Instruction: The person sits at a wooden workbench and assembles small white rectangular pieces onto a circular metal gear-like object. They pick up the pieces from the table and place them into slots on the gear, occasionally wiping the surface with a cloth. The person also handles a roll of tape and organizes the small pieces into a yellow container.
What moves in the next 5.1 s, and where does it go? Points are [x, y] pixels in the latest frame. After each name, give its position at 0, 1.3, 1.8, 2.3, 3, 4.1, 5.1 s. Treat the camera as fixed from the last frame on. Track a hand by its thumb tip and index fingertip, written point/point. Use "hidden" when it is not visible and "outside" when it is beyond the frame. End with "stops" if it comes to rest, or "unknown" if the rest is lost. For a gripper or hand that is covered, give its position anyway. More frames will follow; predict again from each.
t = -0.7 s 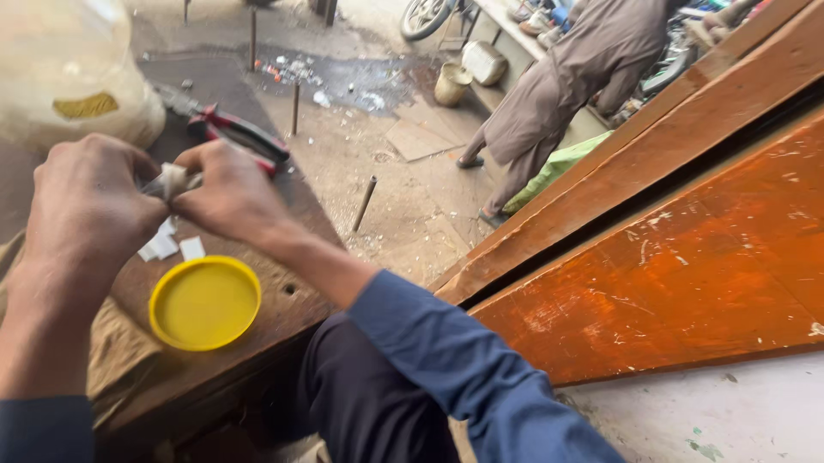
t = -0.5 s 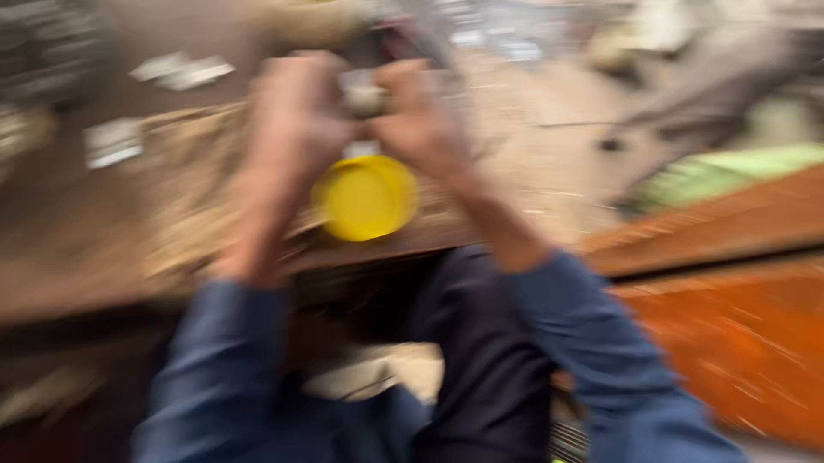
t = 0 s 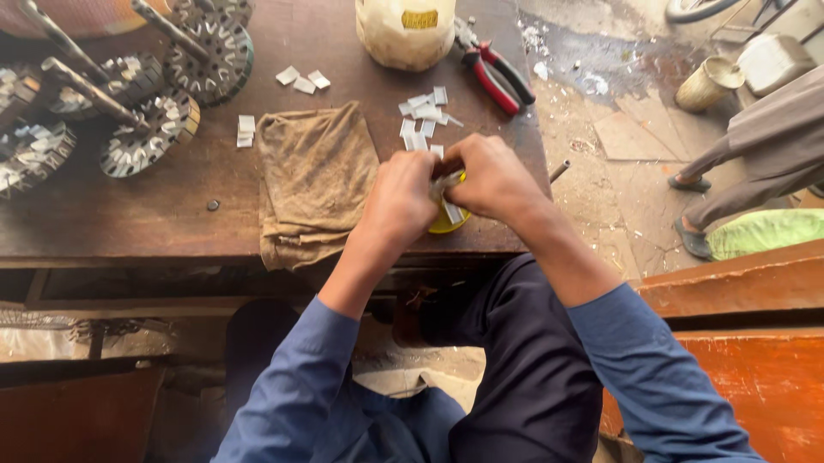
yellow plastic lid container: [447, 212] [447, 212] [447, 212] [447, 212] [447, 212] [459, 141] [457, 136]
bunch of small white pieces: [445, 188] [435, 206] [435, 206] [435, 206] hidden hidden hidden
bunch of small white pieces: [424, 117] [428, 121] [423, 104] [439, 120] [433, 198] hidden hidden
left hand: [433, 188]/[437, 170] [413, 148]/[414, 104] [420, 131]/[413, 94] [434, 149]/[429, 110] [424, 150]/[411, 132] [381, 172]/[377, 196] [265, 186]/[250, 191]
right hand: [447, 188]/[439, 164] [434, 148]/[441, 107] [429, 119]/[434, 99] [442, 139]/[449, 118] [453, 212]/[454, 151] [446, 181]/[484, 89] [369, 245]/[378, 220]

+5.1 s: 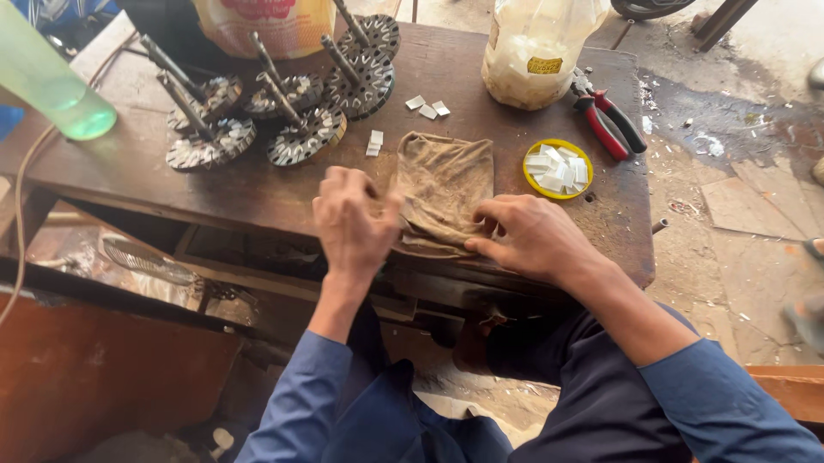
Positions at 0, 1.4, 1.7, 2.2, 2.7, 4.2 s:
small stack of white pieces: [375, 143] [423, 100] [432, 96] [449, 96] stops
red and black pliers: [605, 118] [605, 118] [605, 118] [605, 118] [605, 118] [596, 103]
left hand: [390, 184]/[377, 186] [414, 112]/[414, 87] [435, 104]/[430, 83] [433, 109]/[429, 87] [455, 356]/[528, 341] [349, 436]/[343, 414]
right hand: [470, 245]/[480, 225] [502, 221]/[512, 199] [502, 221]/[511, 202] [513, 215]/[518, 196] [514, 428]/[526, 351] [590, 123]/[619, 113]

